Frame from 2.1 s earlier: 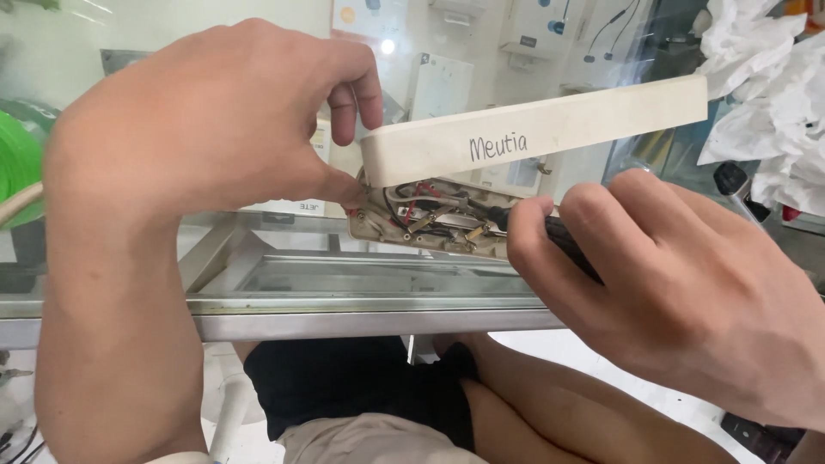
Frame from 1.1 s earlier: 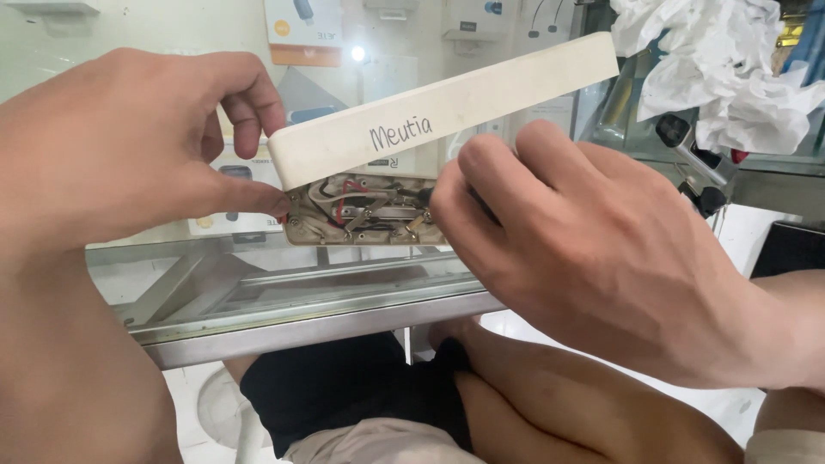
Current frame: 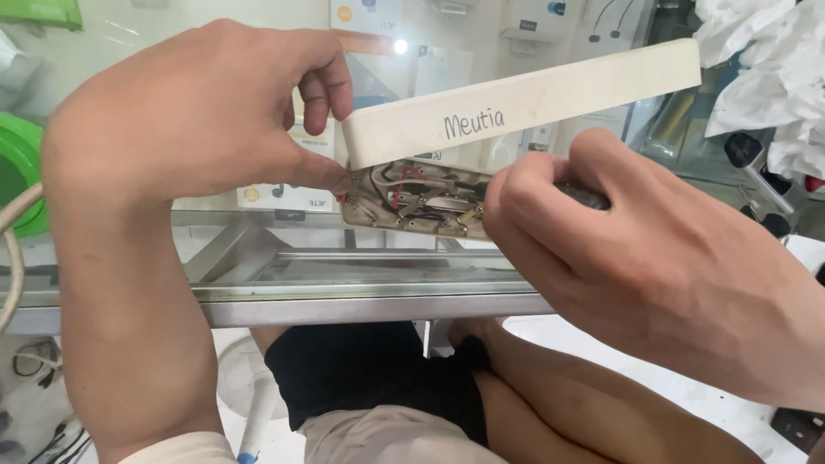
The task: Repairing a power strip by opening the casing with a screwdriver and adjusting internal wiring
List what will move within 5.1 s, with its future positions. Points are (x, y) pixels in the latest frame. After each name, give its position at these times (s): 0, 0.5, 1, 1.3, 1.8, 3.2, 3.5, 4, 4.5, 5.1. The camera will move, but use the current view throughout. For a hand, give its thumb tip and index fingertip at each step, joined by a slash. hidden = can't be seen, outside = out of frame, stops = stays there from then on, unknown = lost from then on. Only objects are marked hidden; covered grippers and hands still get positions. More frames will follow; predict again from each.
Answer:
power strip base with wiring: (454, 204) (457, 203) (455, 201) (455, 199) (460, 201) (443, 201) (450, 206) (454, 244) (459, 243) (452, 241)
black screwdriver: (567, 197) (503, 188) (547, 190) (569, 187) (509, 179) (564, 164) (559, 161) (535, 198) (531, 213) (530, 247)
left hand: (347, 192)/(335, 134) (345, 192)/(332, 130) (348, 195)/(332, 121) (345, 191)/(328, 119) (345, 191)/(325, 116) (339, 192)/(319, 121) (342, 192)/(322, 121) (339, 191)/(319, 118) (330, 208)/(347, 150) (334, 213)/(333, 171)
right hand: (564, 205)/(537, 170) (494, 193)/(579, 229) (588, 186)/(531, 166) (578, 194)/(554, 184) (503, 193)/(584, 189) (560, 157)/(506, 162) (573, 143)/(500, 125) (597, 157)/(495, 160) (580, 193)/(544, 194) (552, 265)/(515, 205)

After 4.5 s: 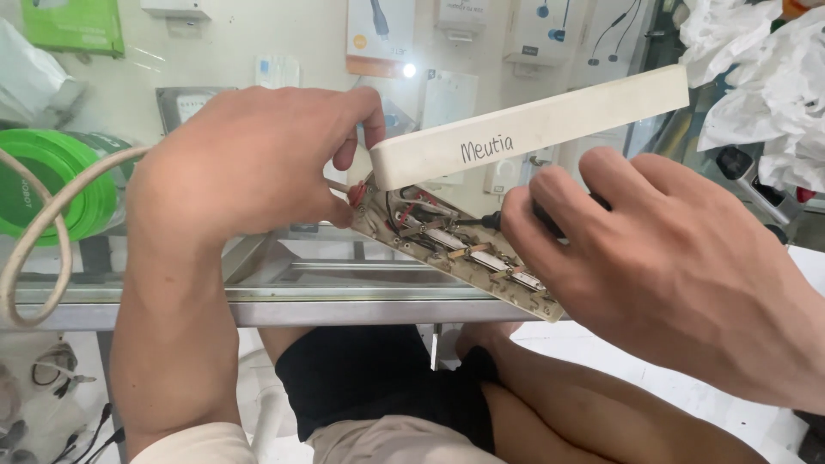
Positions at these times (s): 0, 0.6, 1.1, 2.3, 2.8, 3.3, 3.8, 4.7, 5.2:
power strip base with wiring: (464, 249) (458, 247) (462, 250) (468, 239) (475, 240) (481, 239) stops
black screwdriver: (528, 219) (526, 251) (505, 241) (524, 235) (521, 227) (557, 221) (578, 180) (579, 192) (555, 173)
left hand: (346, 216)/(362, 164) (349, 221)/(349, 183) (356, 222)/(348, 185) (348, 199)/(331, 173) (351, 199)/(331, 173) (362, 202)/(337, 178) (371, 213)/(339, 175) stops
right hand: (572, 200)/(541, 202) (547, 265)/(514, 211) (502, 249)/(572, 228) (563, 222)/(530, 225) (515, 251)/(570, 223) (546, 217)/(571, 208) (592, 186)/(603, 182) (583, 158)/(615, 173) (565, 180)/(579, 195)

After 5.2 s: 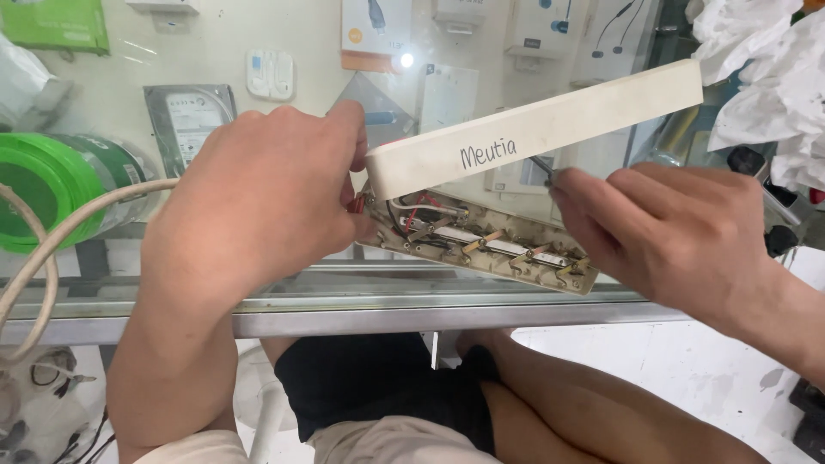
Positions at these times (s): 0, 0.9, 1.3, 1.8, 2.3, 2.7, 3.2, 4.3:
power strip base with wiring: (480, 241) (504, 254) stops
small metal contact clip: hidden (525, 258) (523, 249) (532, 236) (537, 236) (547, 231) (561, 212) hidden
left hand: (356, 216)/(326, 172) (336, 48)/(291, 46) (379, 35)/(315, 47) (528, 238)/(507, 198) (565, 228)/(517, 222) (563, 222)/(514, 209) (569, 207)/(535, 206) (474, 177)/(447, 228)
right hand: (563, 182)/(577, 197) (538, 266)/(521, 255) (537, 258)/(523, 250) (544, 241)/(528, 240) (544, 241)/(525, 236) (543, 251)/(541, 211) (553, 219)/(562, 201) (542, 186)/(517, 190)

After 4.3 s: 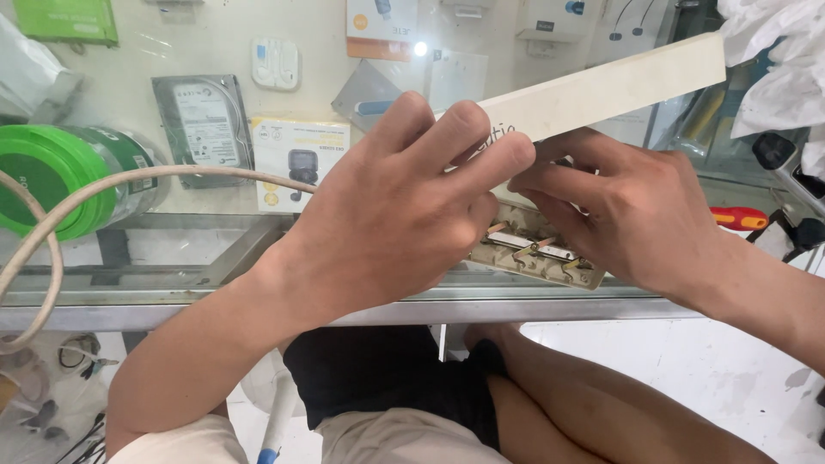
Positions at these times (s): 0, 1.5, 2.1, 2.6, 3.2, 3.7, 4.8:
left hand: (466, 165)/(439, 218) (502, 162)/(478, 168) (486, 119)/(480, 124) (486, 113)/(481, 118) (485, 113)/(476, 118) (478, 113)/(472, 122) (484, 136)/(489, 140)
right hand: (545, 174)/(518, 179) (502, 206)/(515, 205) (504, 195)/(483, 208) (507, 192)/(477, 204) (515, 199)/(481, 211) (494, 197)/(490, 208) (529, 212)/(520, 222)

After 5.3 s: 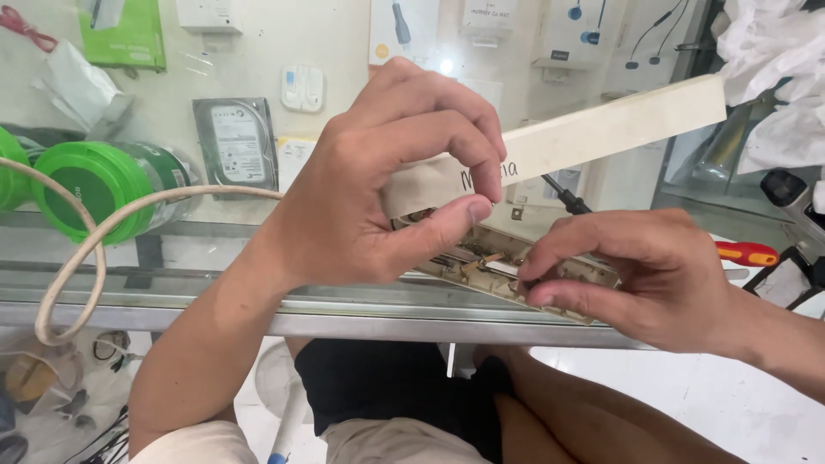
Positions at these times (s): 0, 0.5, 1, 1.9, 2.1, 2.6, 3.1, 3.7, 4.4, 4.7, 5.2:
power strip base with wiring: (496, 267) (496, 267) (496, 267) (496, 267) (496, 267) (496, 267) (496, 267) (496, 267) (496, 267) (496, 267) (463, 260)
left hand: (482, 196)/(487, 201) (471, 174)/(481, 183) (466, 173)/(475, 181) (471, 176)/(471, 185) (473, 176)/(474, 185) (469, 178)/(471, 183) (473, 176)/(466, 181) (471, 172)/(475, 180) (423, 145)/(437, 163) (429, 144)/(438, 153) (399, 49)/(399, 55)
right hand: (537, 303)/(530, 272) (532, 245)/(524, 240) (562, 213)/(552, 225) (553, 278)/(555, 269) (557, 265)/(562, 257) (568, 199)/(562, 200) (490, 233)/(478, 225) (489, 238)/(480, 243) (493, 236)/(534, 249) (482, 243)/(471, 244) (482, 232)/(434, 208)

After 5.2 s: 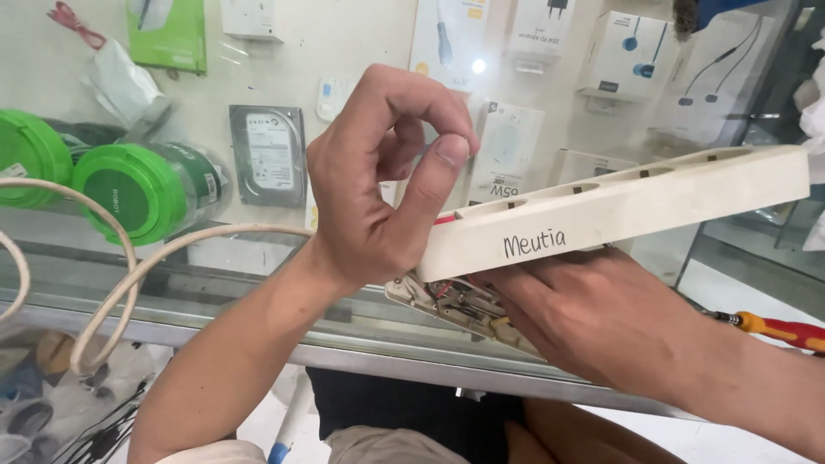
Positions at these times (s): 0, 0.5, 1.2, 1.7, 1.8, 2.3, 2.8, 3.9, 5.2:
power strip base with wiring: (490, 314) (486, 316) (507, 311) (516, 301) (515, 300) (514, 298) (513, 297) (502, 307) (499, 311)
left hand: (454, 136)/(452, 136) (470, 139)/(468, 139) (374, 136)/(379, 145) (340, 121)/(337, 135) (365, 122)/(362, 140) (374, 121)/(372, 142) (369, 127)/(387, 157) (426, 121)/(433, 136) (437, 117)/(453, 133)
right hand: (513, 291)/(465, 263) (507, 287)/(472, 267) (533, 290)/(547, 277) (537, 285)/(535, 272) (535, 286)/(531, 275) (529, 288)/(522, 277) (526, 288)/(522, 281) (528, 299)/(524, 298) (521, 308)/(514, 294)

